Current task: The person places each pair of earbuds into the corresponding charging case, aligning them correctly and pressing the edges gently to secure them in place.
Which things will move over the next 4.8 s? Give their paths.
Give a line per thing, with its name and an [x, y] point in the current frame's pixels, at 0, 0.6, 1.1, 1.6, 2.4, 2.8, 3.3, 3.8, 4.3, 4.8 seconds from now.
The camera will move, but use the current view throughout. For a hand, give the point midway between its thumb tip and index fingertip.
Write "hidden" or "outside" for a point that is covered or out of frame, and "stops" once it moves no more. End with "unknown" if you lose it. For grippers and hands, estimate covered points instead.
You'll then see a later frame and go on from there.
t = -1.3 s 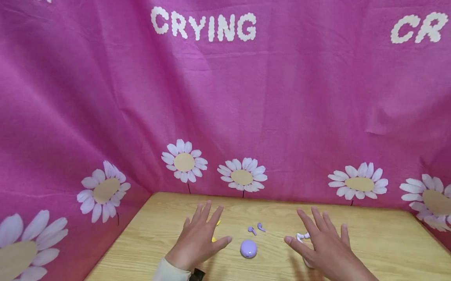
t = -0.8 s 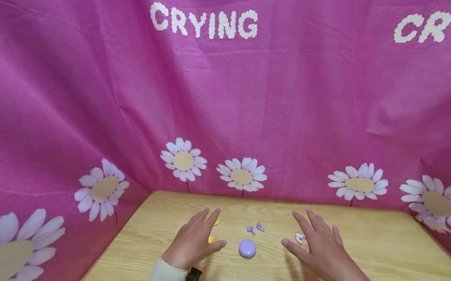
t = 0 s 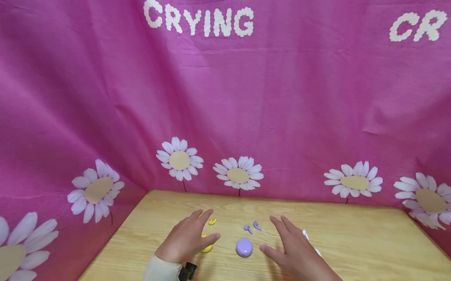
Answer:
yellow charging case: [207, 247] [207, 247] [207, 247] [207, 247] [207, 247] [207, 243] [206, 242] [203, 241] [208, 237] [206, 237]
left hand: [220, 220] [211, 223] [205, 223] [199, 227] [200, 229] [206, 232] [210, 234] [207, 232] [210, 231] [211, 228]
right hand: [266, 226] [235, 231] [221, 239] [224, 236] [220, 239] [216, 243] [215, 243] [215, 240] [217, 234] [215, 230]

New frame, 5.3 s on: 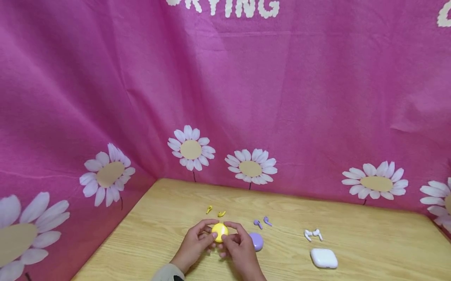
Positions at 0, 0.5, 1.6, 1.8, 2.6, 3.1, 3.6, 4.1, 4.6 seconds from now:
yellow charging case: [220, 233] [220, 233] [221, 230] [220, 229] [217, 225] [213, 220] [212, 214] stops
left hand: [221, 223] [221, 224] [220, 225] [221, 228] [219, 224] [215, 219] [214, 213] stops
right hand: [225, 226] [226, 225] [229, 227] [229, 225] [229, 225] [225, 218] [224, 212] [219, 217] [218, 220]

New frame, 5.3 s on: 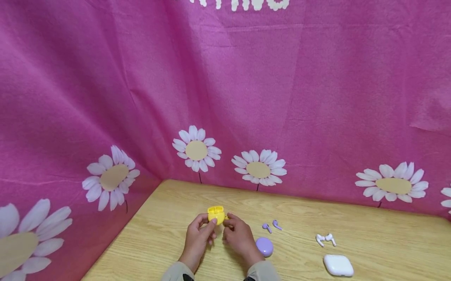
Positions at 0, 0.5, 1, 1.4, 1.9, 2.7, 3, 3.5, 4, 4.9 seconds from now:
yellow earbud: [226, 218] hidden hidden hidden [229, 216] [231, 213] stops
right hand: [227, 223] [226, 224] [227, 216] [229, 210] [232, 205] [235, 204] [235, 205] [234, 206] stops

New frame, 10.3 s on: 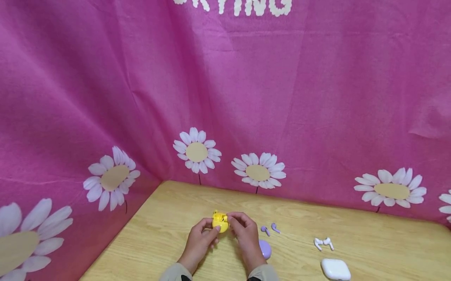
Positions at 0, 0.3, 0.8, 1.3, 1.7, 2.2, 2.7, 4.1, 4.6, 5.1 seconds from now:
yellow charging case: [221, 223] [220, 223] [220, 223] [220, 223] [219, 221] [217, 218] [218, 219] [220, 217] [223, 216] [224, 214]
left hand: [223, 220] [223, 219] [223, 219] [223, 220] [222, 218] [220, 216] [220, 216] [216, 214] [210, 210] [205, 205]
right hand: [231, 211] [231, 212] [231, 213] [231, 212] [232, 212] [227, 215] [224, 217] [227, 215] [229, 213] [230, 213]

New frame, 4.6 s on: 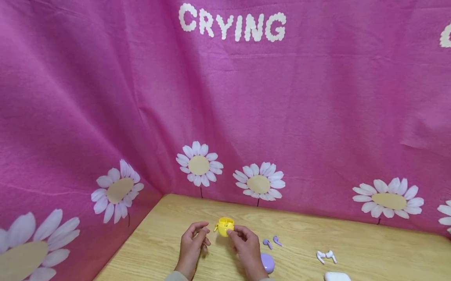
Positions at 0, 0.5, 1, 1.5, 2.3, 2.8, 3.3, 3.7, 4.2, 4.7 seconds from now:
yellow earbud: [216, 228] [216, 228] [216, 228] [216, 228] [216, 226] [216, 226] [215, 226] [216, 226] [216, 221] [214, 217]
left hand: [212, 221] [207, 216] [211, 211] [218, 216] [224, 218] [226, 222] [223, 222] [223, 223] [221, 219] [220, 214]

